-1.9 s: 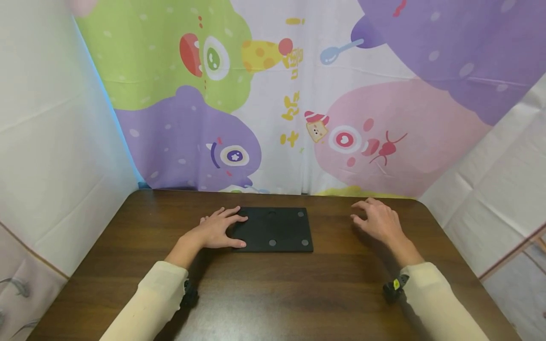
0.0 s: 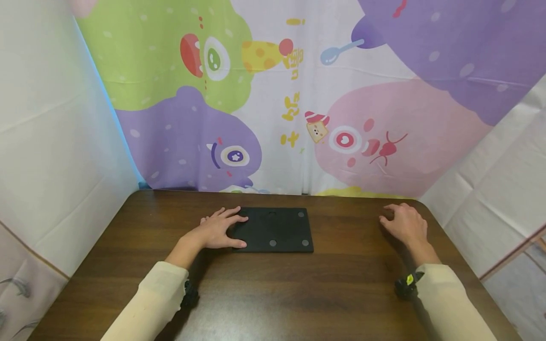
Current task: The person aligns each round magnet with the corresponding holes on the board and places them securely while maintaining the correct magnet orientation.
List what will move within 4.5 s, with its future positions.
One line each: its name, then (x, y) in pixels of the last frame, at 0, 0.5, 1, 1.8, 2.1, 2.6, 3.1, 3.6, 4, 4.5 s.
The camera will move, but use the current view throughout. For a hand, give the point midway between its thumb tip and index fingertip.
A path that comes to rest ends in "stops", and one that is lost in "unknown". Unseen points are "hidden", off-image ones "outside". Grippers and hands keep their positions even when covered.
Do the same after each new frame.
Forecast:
right hand: (374, 211) (376, 214) (378, 218) (382, 220) (382, 222) (381, 223) (382, 223) (381, 223) (379, 222) (376, 220)

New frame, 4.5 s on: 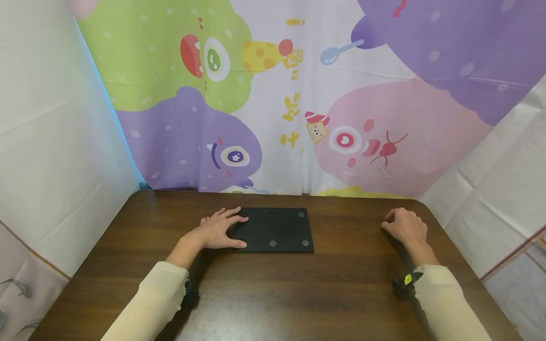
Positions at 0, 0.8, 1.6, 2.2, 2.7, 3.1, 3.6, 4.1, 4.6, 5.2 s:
small round gray magnet: (386, 220) (375, 217) (361, 215) (350, 213) (341, 214) (334, 213) (323, 212) (313, 212) (304, 211) (297, 210)
right hand: (377, 220) (366, 216) (352, 214) (341, 211) (333, 212) (327, 212) (316, 211) (307, 211) (299, 209) (293, 208)

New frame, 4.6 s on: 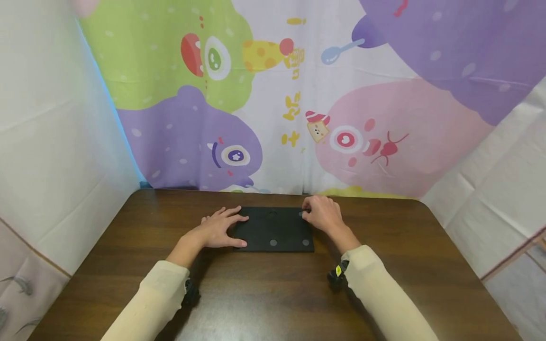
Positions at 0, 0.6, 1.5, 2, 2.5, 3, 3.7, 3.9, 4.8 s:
small round gray magnet: (305, 210) (298, 209) (284, 209) (277, 209) (272, 210) stops
right hand: (300, 209) (293, 208) (279, 207) (273, 207) (268, 209) stops

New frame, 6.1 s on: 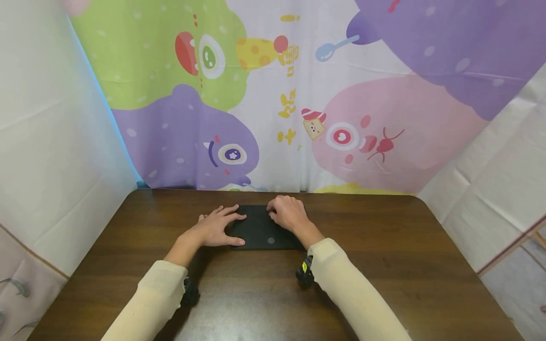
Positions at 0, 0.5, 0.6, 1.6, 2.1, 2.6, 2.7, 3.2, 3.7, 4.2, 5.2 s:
left hand: (245, 226) (245, 225) (245, 225) (240, 219) (234, 216) (230, 215) (229, 215) (223, 213) (222, 215) (223, 217) (224, 219)
right hand: (266, 209) (265, 208) (266, 208) (273, 213) (273, 217) (276, 219) (277, 220) (281, 223) (281, 226) stops

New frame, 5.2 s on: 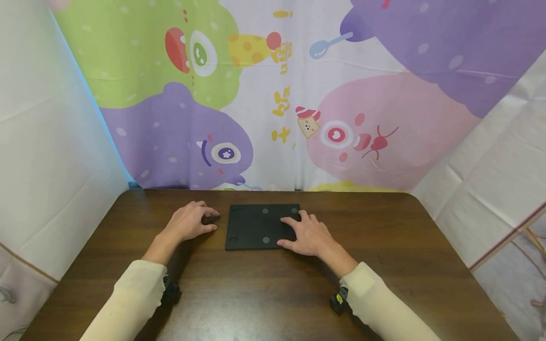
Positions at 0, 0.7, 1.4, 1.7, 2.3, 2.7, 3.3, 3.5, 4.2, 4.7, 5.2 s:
small round gray magnet: (214, 218) (214, 219) (214, 219) (214, 219) (214, 218) (215, 215) (223, 213) (228, 211) (235, 208) stops
left hand: (218, 219) (217, 220) (216, 219) (216, 219) (216, 217) (217, 214) (224, 212) (228, 211) (236, 208) stops

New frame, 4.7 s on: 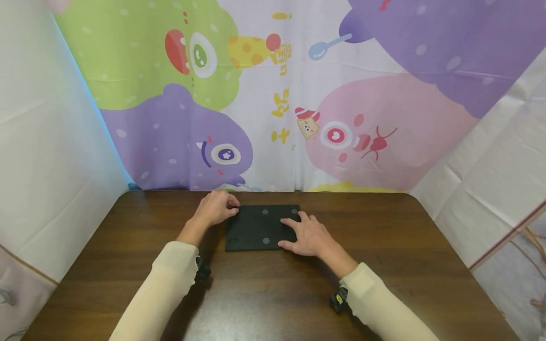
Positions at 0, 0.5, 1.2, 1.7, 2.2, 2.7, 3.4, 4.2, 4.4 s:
left hand: (238, 207) (238, 208) (237, 210) (238, 210) (238, 209) (237, 208) (231, 208) (224, 210) (222, 210)

